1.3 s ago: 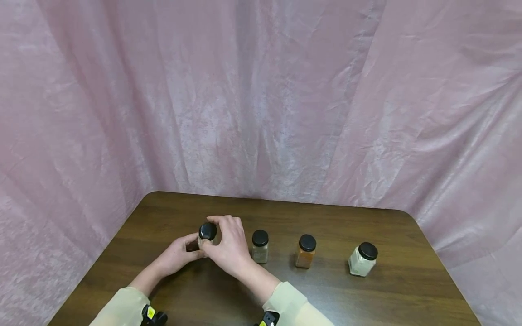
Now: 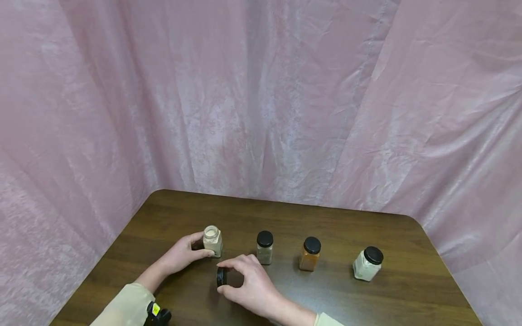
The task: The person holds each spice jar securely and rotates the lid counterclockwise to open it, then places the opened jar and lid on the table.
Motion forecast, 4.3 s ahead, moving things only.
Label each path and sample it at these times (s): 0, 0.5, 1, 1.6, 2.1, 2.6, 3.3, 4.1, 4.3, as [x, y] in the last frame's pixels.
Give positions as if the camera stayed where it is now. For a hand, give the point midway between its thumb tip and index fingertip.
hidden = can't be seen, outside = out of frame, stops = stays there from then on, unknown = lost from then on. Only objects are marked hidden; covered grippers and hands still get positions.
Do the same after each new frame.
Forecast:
black jar lid: [221, 277] [217, 291] [207, 291] [202, 293] [204, 291] [207, 291] stops
left hand: [213, 242] [213, 242] [213, 242] [213, 243] [213, 243] [213, 241] [213, 242] [185, 215] [185, 212]
right hand: [215, 276] [214, 291] [207, 290] [202, 292] [205, 291] [208, 292] [208, 294] [250, 260] [264, 248]

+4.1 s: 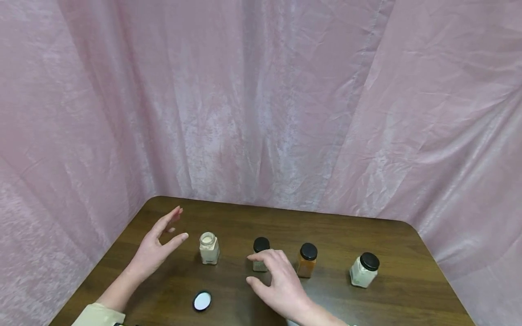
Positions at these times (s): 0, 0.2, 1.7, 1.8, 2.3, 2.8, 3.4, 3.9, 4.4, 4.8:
left hand: [182, 221] [182, 218] [257, 248] [258, 249] [260, 251] stops
right hand: [246, 266] [260, 254] [259, 238] [258, 239] [256, 240] stops

